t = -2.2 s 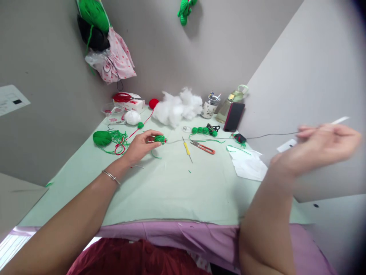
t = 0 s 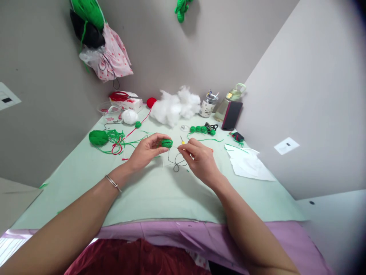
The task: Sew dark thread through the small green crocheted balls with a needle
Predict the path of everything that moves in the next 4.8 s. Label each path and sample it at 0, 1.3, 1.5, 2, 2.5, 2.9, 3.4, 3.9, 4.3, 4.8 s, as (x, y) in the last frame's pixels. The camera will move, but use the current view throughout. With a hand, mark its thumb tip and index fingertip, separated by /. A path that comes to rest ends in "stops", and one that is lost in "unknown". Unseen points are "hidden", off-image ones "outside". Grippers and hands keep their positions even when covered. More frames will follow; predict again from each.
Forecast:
small green crocheted ball: (167, 143) (170, 148) (169, 149) (163, 145) (160, 140) (167, 143) (167, 145) (170, 150) (171, 151) (168, 146)
needle with dark thread: (178, 149) (180, 149) (174, 153) (196, 153) (245, 124) (178, 148) (177, 150) (176, 153) (178, 152) (180, 143)
left hand: (169, 149)/(170, 140) (175, 153)/(172, 146) (174, 153)/(173, 148) (166, 149)/(166, 144) (164, 145)/(163, 138) (170, 150)/(170, 141) (169, 151)/(171, 143) (175, 157)/(175, 148) (176, 156)/(176, 149) (174, 152)/(173, 144)
right hand: (182, 149)/(178, 153) (181, 150)/(181, 150) (176, 153)/(174, 154) (209, 138)/(206, 144) (260, 122)/(244, 122) (182, 149)/(178, 152) (182, 150)/(178, 155) (177, 153)/(178, 155) (181, 152)/(178, 153) (180, 144)/(184, 149)

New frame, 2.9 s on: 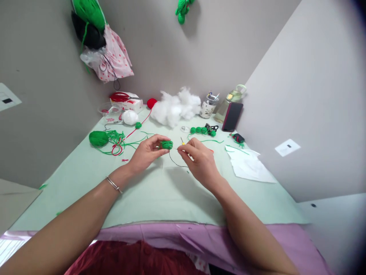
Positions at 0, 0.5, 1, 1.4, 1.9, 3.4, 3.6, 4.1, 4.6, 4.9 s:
small green crocheted ball: (167, 144) (167, 146) (170, 152) (171, 152) (168, 147) (167, 147) (168, 149) (169, 154) (173, 158) (173, 159)
needle with dark thread: (178, 149) (177, 151) (176, 155) (178, 153) (180, 144) (176, 148) (175, 150) (172, 161) (175, 155) (195, 148)
left hand: (170, 151)/(170, 142) (169, 152)/(171, 144) (175, 158)/(175, 149) (176, 157)/(176, 150) (174, 153)/(173, 145) (170, 152)/(169, 145) (171, 154)/(171, 147) (172, 157)/(175, 152) (176, 164)/(178, 161) (178, 165)/(177, 157)
right hand: (182, 150)/(178, 154) (182, 151)/(178, 156) (177, 154)/(178, 157) (181, 153)/(178, 154) (181, 145)/(184, 150) (181, 151)/(177, 149) (179, 153)/(173, 151) (173, 156)/(172, 157) (178, 151)/(176, 156) (211, 128)/(210, 135)

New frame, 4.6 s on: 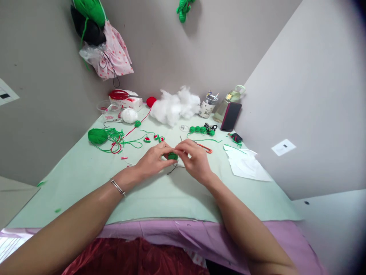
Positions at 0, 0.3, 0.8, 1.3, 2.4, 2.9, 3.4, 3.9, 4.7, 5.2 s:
small green crocheted ball: (173, 157) (173, 157) (163, 150) (164, 149) (156, 135) (171, 149) (169, 148) (170, 150) (169, 153) (149, 140)
needle with dark thread: (175, 153) (195, 147) (225, 140) (195, 135) (190, 151) (187, 170) (187, 170) (187, 170) (187, 170) (190, 163)
orange thread snips: (205, 148) (205, 148) (205, 148) (205, 148) (205, 148) (201, 143) (186, 141) (180, 148) (203, 141) (206, 145)
left hand: (176, 162)/(178, 159) (178, 163)/(177, 155) (170, 143)/(170, 146) (168, 141)/(169, 147) (153, 128)/(162, 130) (168, 149)/(174, 141) (170, 151)/(175, 138) (171, 153)/(176, 140) (170, 156)/(175, 142) (151, 142)/(159, 132)
right hand: (178, 149)/(176, 154) (212, 127)/(210, 134) (230, 127)/(231, 133) (201, 135)/(200, 141) (206, 141)/(201, 150) (206, 147)/(202, 146) (188, 145)/(184, 150) (181, 149)/(179, 155) (201, 141)/(199, 143) (196, 153)/(195, 161)

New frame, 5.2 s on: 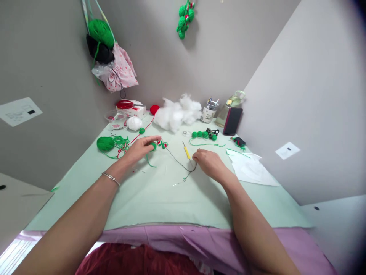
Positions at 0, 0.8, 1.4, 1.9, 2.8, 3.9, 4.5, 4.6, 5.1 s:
small green crocheted ball: (153, 147) (148, 151) (142, 157) stops
needle with dark thread: (192, 168) (179, 167) (178, 163) (177, 153) (177, 158) (179, 151) (170, 160) (175, 158) (177, 161)
orange thread snips: (207, 151) (211, 160) stops
left hand: (154, 148)/(161, 139) (168, 148)/(171, 153) (177, 160)/(179, 159) (173, 150)/(171, 159) (177, 159)/(177, 163) (172, 152)/(169, 151) (174, 153)/(174, 155) (176, 157)/(177, 159) (178, 160)/(169, 161)
right hand: (198, 158)/(198, 166) (182, 166)/(180, 165) (177, 158)/(178, 166) (180, 153)/(180, 160) (178, 157)/(176, 162) (185, 150)/(183, 156) (174, 162)/(170, 167) (177, 159)/(173, 163) (178, 155)/(178, 162)

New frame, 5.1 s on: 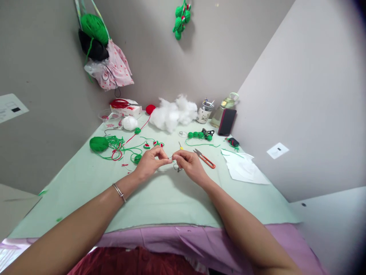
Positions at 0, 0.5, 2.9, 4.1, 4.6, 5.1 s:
small green crocheted ball: (209, 137) (209, 137) hidden (163, 150) (163, 153) (164, 153)
needle with dark thread: (173, 161) (170, 152) hidden (173, 162) (171, 164) (170, 164)
left hand: (174, 161)/(165, 161) (165, 148)/(155, 148) unknown

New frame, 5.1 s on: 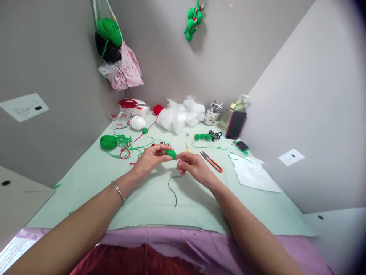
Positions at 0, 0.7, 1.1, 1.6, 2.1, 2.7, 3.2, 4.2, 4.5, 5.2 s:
small green crocheted ball: (171, 154) (172, 159) (172, 160) (176, 166) (171, 160) (170, 161) (173, 159) (173, 161) (173, 164) (170, 157)
needle with dark thread: (177, 166) (177, 171) (179, 163) (187, 154) (239, 150) (194, 152) (204, 147) stops
left hand: (173, 158)/(172, 151) (176, 162)/(174, 156) (176, 163)/(174, 158) (180, 171)/(178, 166) (174, 158)/(176, 160) (172, 158)/(178, 154) (172, 160)/(181, 155) (174, 164)/(176, 159) (176, 164)/(173, 160) (175, 158)/(173, 154)
right hand: (177, 164)/(175, 161) (178, 165)/(174, 158) (180, 159)/(176, 159) (193, 147)/(194, 149) (243, 136)/(246, 143) (199, 147)/(200, 155) (210, 140)/(214, 144) stops

